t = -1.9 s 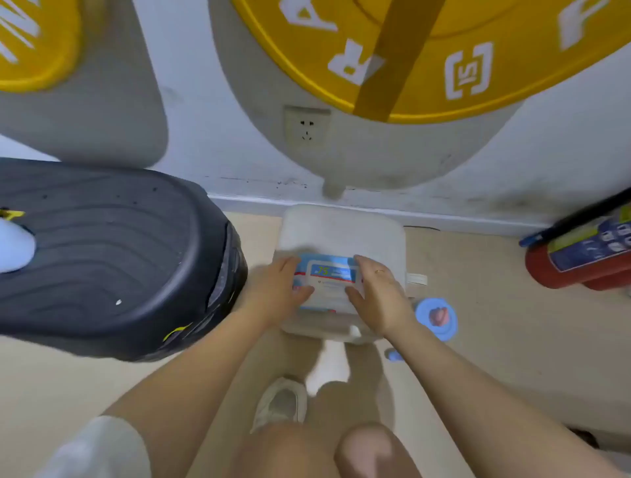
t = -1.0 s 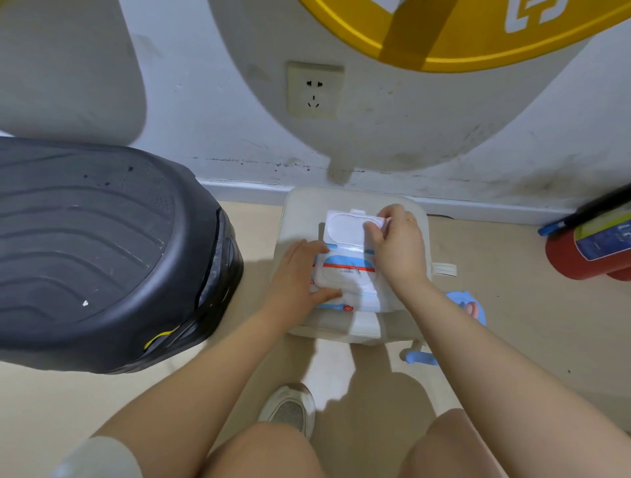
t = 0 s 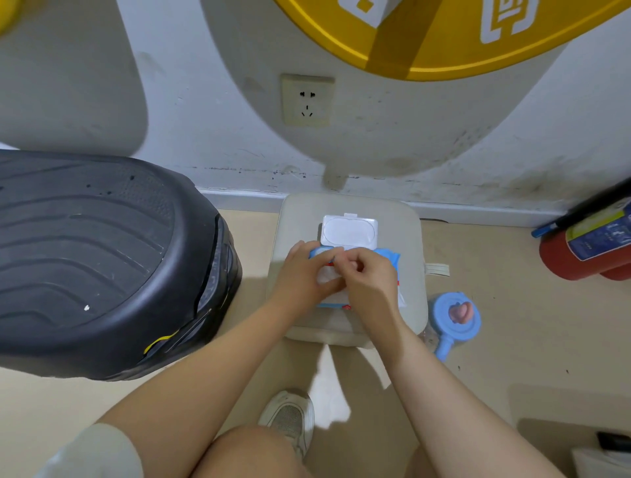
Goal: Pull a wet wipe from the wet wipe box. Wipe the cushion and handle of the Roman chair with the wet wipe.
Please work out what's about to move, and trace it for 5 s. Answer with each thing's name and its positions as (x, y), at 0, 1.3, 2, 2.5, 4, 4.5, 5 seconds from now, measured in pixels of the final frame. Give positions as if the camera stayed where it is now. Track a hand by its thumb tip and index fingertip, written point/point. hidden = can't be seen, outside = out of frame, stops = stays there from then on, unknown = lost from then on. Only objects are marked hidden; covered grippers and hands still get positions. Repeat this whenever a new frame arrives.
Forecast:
white wet wipe: hidden (372, 263) (436, 297) (444, 282) hidden hidden hidden
left hand: (348, 276)/(342, 254) (325, 267)/(328, 263) (364, 276)/(363, 251) (360, 261)/(354, 256) unknown
right hand: (340, 257)/(331, 264) (407, 242)/(397, 254) (481, 234)/(472, 246) (497, 227)/(487, 234) unknown

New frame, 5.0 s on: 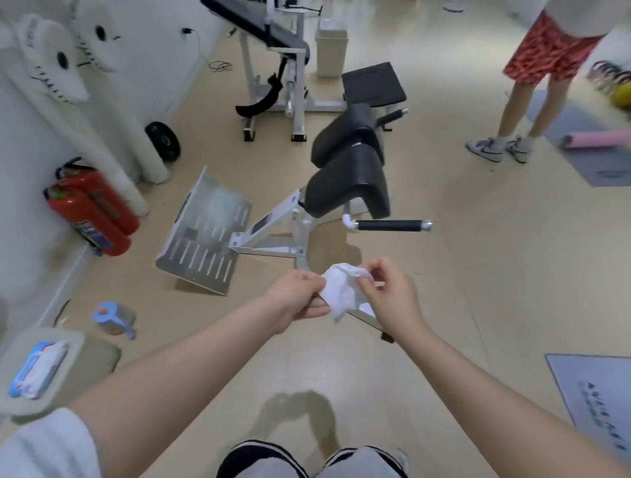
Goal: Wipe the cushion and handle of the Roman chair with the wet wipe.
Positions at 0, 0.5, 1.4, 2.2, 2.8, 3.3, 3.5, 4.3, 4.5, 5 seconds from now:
white wet wipe: (343, 288) (451, 244) (417, 145) (323, 158) (312, 201) (310, 178) (316, 190) (328, 182) (341, 176) (329, 171)
left hand: (322, 284)/(324, 288) (426, 212)/(466, 245) (362, 163)/(351, 170) (322, 184)/(318, 194) (325, 192)/(318, 193) (325, 191)/(331, 196) (337, 182)/(336, 189) (342, 177)/(335, 182) (355, 174)/(338, 177) (355, 177)/(339, 179)
right hand: (360, 275)/(360, 276) (464, 253)/(447, 243) (410, 140)/(406, 142) (316, 155)/(309, 161) (317, 196)/(307, 206) (315, 176)/(311, 185) (326, 194)/(319, 205) (335, 179)/(335, 187) (350, 171)/(341, 183) (335, 166)/(325, 177)

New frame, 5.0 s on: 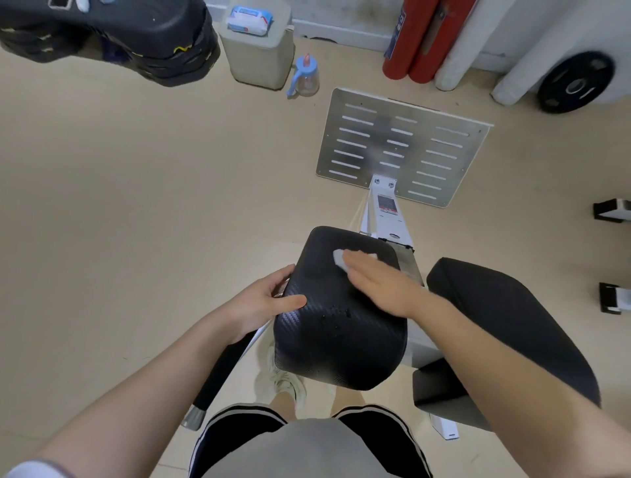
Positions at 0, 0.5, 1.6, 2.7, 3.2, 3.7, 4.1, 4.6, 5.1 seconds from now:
white wet wipe: (347, 259) (380, 252) (306, 279) (391, 342) (313, 352) (308, 358) (370, 375) (289, 363) (333, 324)
left hand: (305, 300)/(315, 271) (312, 303)/(312, 271) (254, 317)/(281, 308) (255, 319)/(282, 306) (256, 362)/(285, 347) (258, 371)/(286, 350) (262, 374)/(284, 351) (255, 372)/(283, 350) (251, 369)/(281, 344)
right hand: (350, 271)/(343, 254) (388, 257)/(380, 249) (268, 299)/(286, 296) (364, 363)/(393, 336) (299, 378)/(311, 349) (283, 372)/(302, 356) (349, 381)/(372, 372) (279, 379)/(277, 359) (308, 344)/(332, 312)

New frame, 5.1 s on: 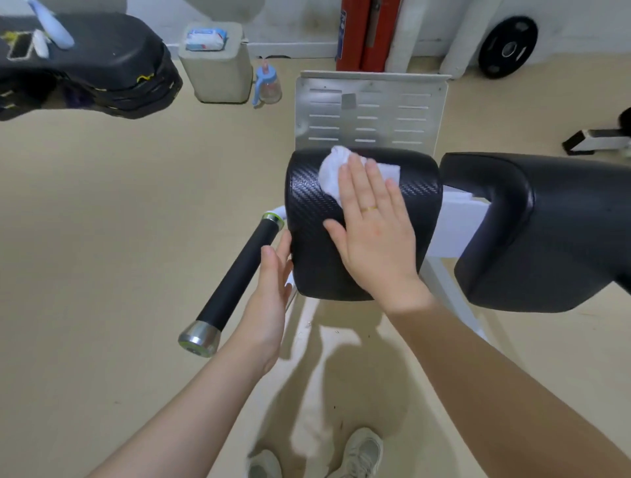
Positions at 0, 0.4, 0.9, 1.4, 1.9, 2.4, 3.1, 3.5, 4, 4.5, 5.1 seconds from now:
white wet wipe: (353, 173) (350, 277) (396, 276) (346, 285) (311, 227) (279, 192) (298, 165) (292, 151) (366, 134) (384, 135) (413, 136)
left hand: (267, 241)/(297, 220) (282, 254)/(299, 226) (277, 258)/(300, 234) (274, 267)/(302, 246) (252, 219)/(305, 206) (264, 208)/(274, 213) (295, 148)/(292, 154) (306, 142)/(299, 151) (321, 125)/(318, 131) (315, 146)/(322, 141) (311, 141)/(318, 157)
right hand: (330, 211)/(348, 161) (349, 299)/(344, 263) (376, 302)/(387, 268) (348, 303)/(343, 277) (318, 269)/(308, 220) (261, 180)/(291, 189) (292, 147)/(300, 171) (292, 133)/(292, 160) (350, 129)/(356, 143) (354, 134)/(360, 153) (429, 138)/(435, 157)

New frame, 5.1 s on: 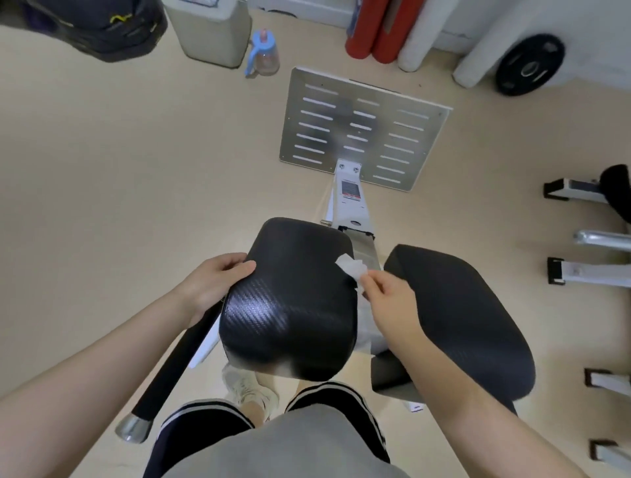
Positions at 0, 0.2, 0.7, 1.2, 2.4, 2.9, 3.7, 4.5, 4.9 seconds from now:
white wet wipe: (352, 268) (364, 263) (364, 295) (358, 351) (217, 379) (203, 378) (159, 372) (169, 396) (224, 477)
left hand: (256, 265)/(262, 273) (248, 268)/(259, 273) (248, 267)/(261, 271) (225, 314)/(243, 301) (220, 357)/(241, 332) (149, 391)/(163, 379) (119, 371)/(152, 372) (115, 372)/(144, 365) outside/(217, 470)
right hand: (364, 276)/(364, 295) (368, 261)/(371, 268) (359, 291)/(344, 300) (363, 336)/(348, 321) (215, 385)/(212, 365) (206, 374)/(191, 372) (150, 390)/(149, 371) (177, 380)/(158, 396) outside/(228, 441)

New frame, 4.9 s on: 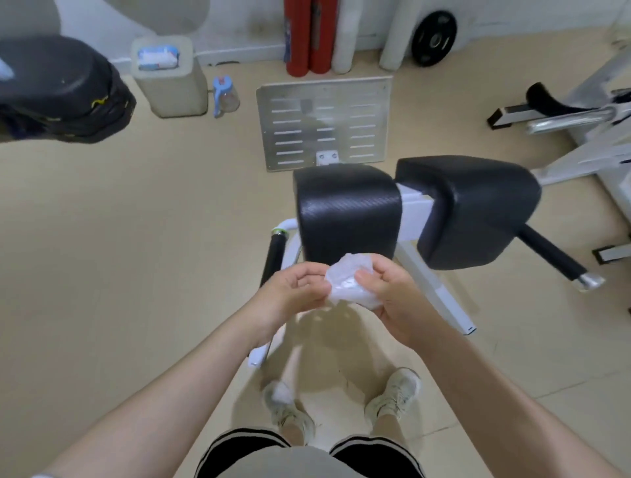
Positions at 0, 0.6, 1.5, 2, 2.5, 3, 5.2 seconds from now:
white wet wipe: (351, 280) (557, 212) (471, 143) (396, 160) (454, 149) (403, 164) (426, 158)
left hand: (335, 287)/(343, 280) (542, 225)/(546, 233) (425, 143)/(423, 149) (434, 165)/(421, 165) (435, 164)/(424, 159) (427, 179)/(417, 179) (430, 168)/(431, 171)
right hand: (350, 274)/(341, 267) (560, 218)/(547, 206) (466, 137)/(463, 136) (398, 156)/(399, 164) (456, 151)/(446, 154) (411, 164)/(399, 165) (434, 167)/(414, 160)

